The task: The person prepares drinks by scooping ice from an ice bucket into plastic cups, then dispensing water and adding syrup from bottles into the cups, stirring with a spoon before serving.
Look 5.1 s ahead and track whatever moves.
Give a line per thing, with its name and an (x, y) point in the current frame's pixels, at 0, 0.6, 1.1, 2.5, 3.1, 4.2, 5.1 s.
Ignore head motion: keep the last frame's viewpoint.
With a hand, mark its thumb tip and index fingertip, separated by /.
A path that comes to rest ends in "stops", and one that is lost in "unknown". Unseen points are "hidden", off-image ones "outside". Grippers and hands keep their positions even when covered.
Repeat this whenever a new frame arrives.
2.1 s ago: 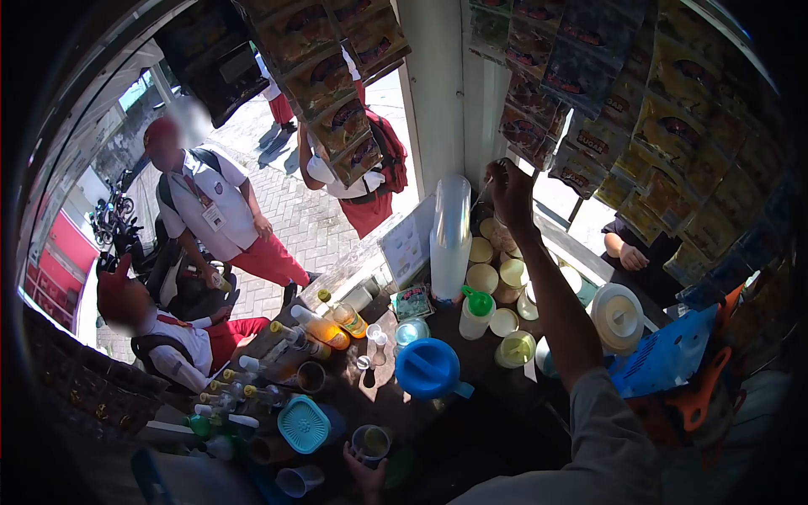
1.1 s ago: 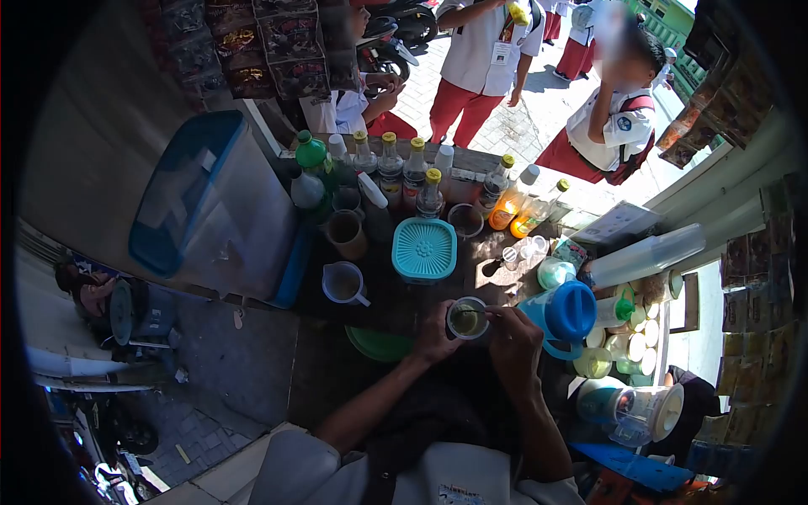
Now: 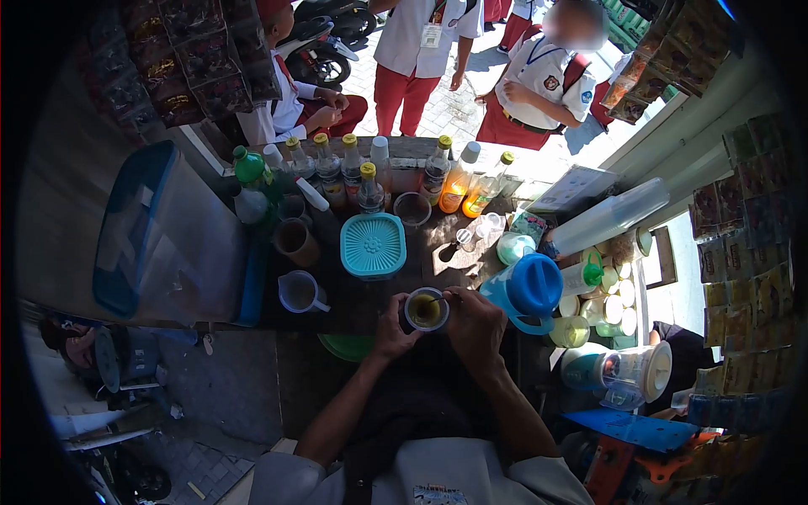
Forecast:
long metal stirring spoon: (438, 300) (441, 304) hidden hidden (538, 338) hidden hidden
left hand: (427, 329)/(410, 297) (412, 322)/(401, 305) (408, 316)/(406, 318) (406, 319)/(406, 318) (399, 319)/(399, 319) (381, 357)/(376, 357) (340, 409)/(339, 402)
right hand: (447, 297)/(449, 293) (449, 302)/(451, 298) (443, 302)/(445, 301) (445, 305)/(448, 298) (557, 340)/(553, 340) (641, 243)/(641, 239) (422, 403)/(425, 399)

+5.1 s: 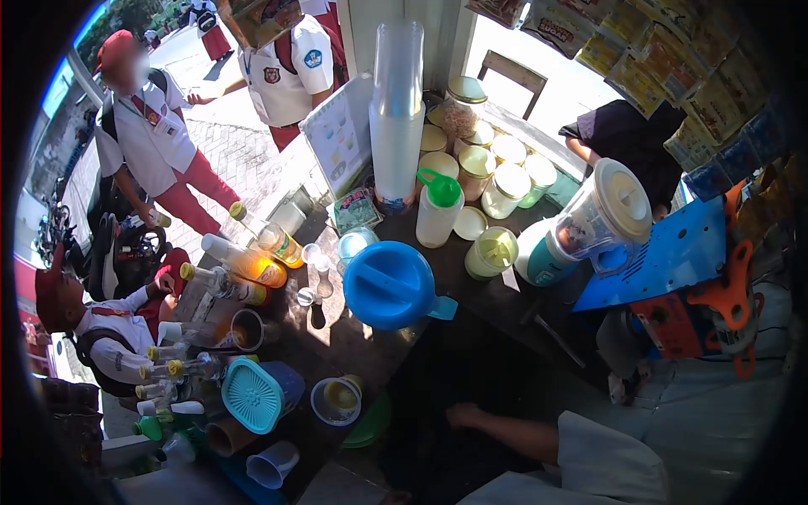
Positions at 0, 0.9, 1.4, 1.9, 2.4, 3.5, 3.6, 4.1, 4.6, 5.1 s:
round green bucket lid: (370, 423) (378, 397) (386, 394) (378, 400) (409, 323) (361, 351) stops
green ice bucket with white interior: hidden hidden (416, 422) (407, 430) (377, 405) (381, 411) stops
metal ice scoop: hidden hidden hidden hidden (388, 411) hidden hidden (377, 368) (390, 374) (398, 395)
left hand: (407, 485)/(403, 478) (357, 430)/(346, 431) (356, 432)/(350, 436) (352, 442)/(341, 444) (417, 429)/(404, 422) (376, 494)/outside (375, 493)/(368, 504) (368, 482)/(361, 492) stops
right hand: (451, 426)/(451, 418) (390, 371)/(392, 364) (392, 369)/(385, 374) (392, 369)/(386, 371) (415, 314)/(415, 304) (387, 424)/(378, 419) (393, 416)/(383, 411) (386, 374)/(383, 368) (398, 377)/(399, 372) (395, 389)/(394, 386)

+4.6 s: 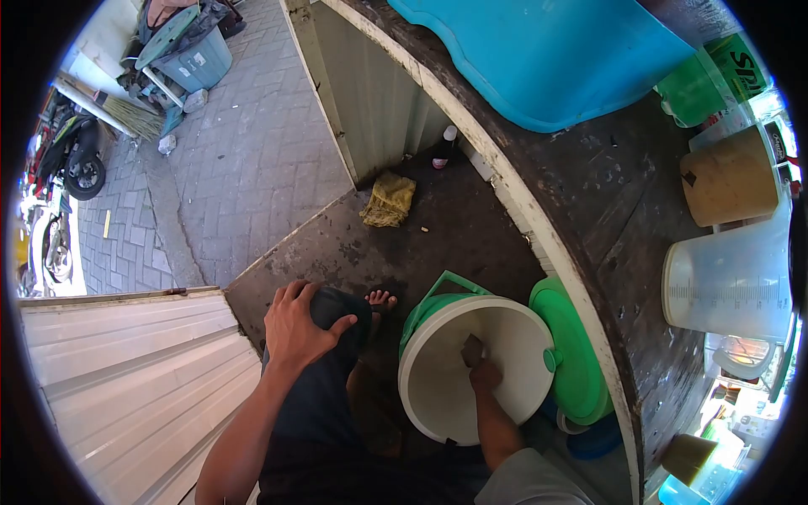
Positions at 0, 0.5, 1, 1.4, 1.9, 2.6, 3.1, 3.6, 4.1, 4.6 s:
clear plastic cup with yellow-green drink: (694, 457) (694, 457) (694, 457) (711, 442) (696, 493) (513, 423) (529, 421) (521, 411) (512, 396) (386, 377)
metal ice scoop: (473, 351) (433, 345) (452, 360) (492, 402) (515, 416) (535, 469) (539, 467) (547, 476) (566, 493) (474, 351)
left hand: (349, 319)/(315, 286) (348, 317)/(311, 287) (478, 429)/(455, 407) (689, 502)/(740, 437) unknown
right hand: (473, 368)/(478, 369) (449, 351)/(450, 348) (475, 390)/(470, 382) (488, 428)/(490, 416) (520, 450)/(516, 443) outside/(548, 502) outside/(554, 498) outside/(556, 503) outside (468, 353)/(470, 354)

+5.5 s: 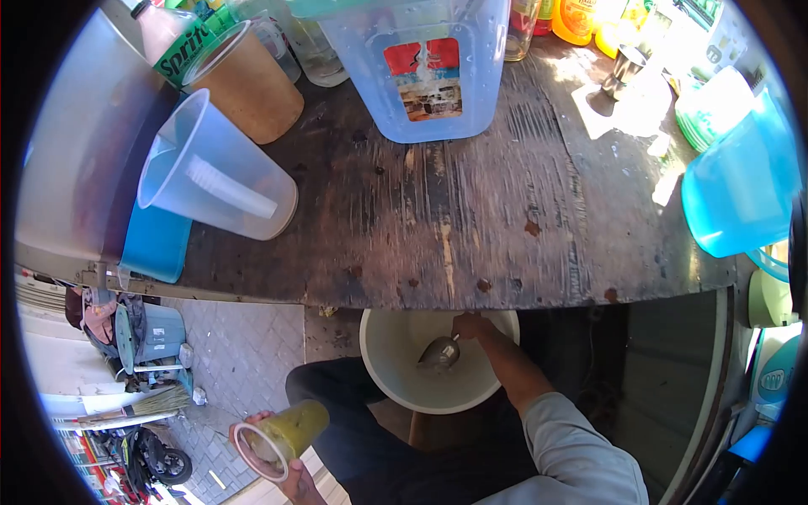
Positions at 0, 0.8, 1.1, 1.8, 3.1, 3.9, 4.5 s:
clear plastic cup with yellow-green drink: (278, 439) (424, 364) (444, 376) (441, 383) (395, 389) (401, 393) (402, 407)
metal ice scoop: (441, 353) (524, 368) (515, 368) (511, 385) (499, 367) (469, 377) (511, 381)
left hand: (297, 460)/(236, 422) (450, 380)/(422, 333) (473, 399)/(455, 346) (473, 404)/(450, 356) (429, 406)/(395, 360) (450, 411)/(416, 361) (444, 425)/(405, 376)
right hand: (452, 328)/(447, 323) (610, 410)/(587, 389) (591, 410)/(576, 392) (582, 436)/(567, 417) (556, 415)/(546, 398) (536, 453)/(523, 434) (569, 469)/(567, 453)

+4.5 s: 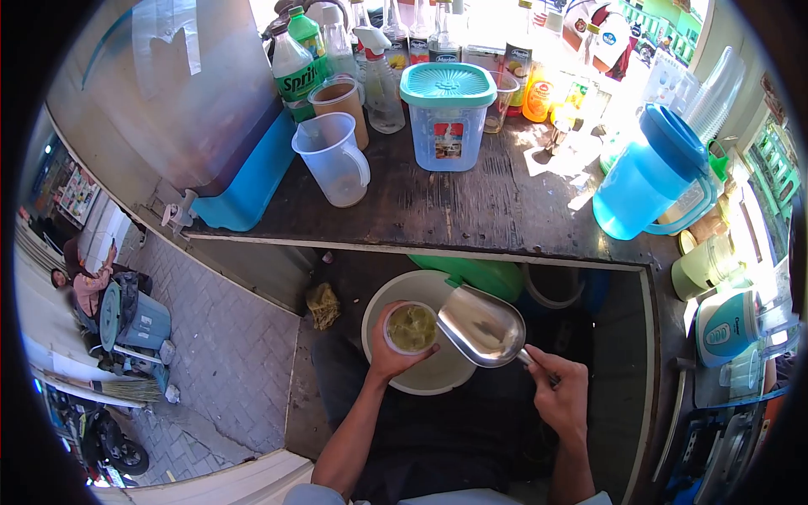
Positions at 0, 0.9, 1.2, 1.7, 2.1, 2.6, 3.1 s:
clear plastic cup with yellow-green drink: (410, 328) (511, 164) (499, 161) (495, 170) stops
round green bucket lid: (477, 274) (477, 274) (468, 270) (538, 294) (434, 331) (414, 301) (405, 308)
green ice bucket with white interior: (423, 333) (423, 333) (423, 333) (423, 333) (375, 328) hidden hidden
metal ice scoop: (484, 327) (448, 349) (441, 354) (441, 354) hidden hidden hidden
left hand: (438, 349)/(414, 307) (541, 183)/(503, 131) (533, 196)/(498, 139) (381, 334)/(353, 331) (387, 366)/(391, 370) (370, 323)/(378, 343) (369, 369)/(339, 346)
right hand: (531, 365)/(526, 348) (443, 356)/(445, 352) (481, 275)/(511, 247) (511, 241)/(510, 236) (496, 345)/(483, 345) (447, 322)/(434, 323) (579, 358)/(568, 360)

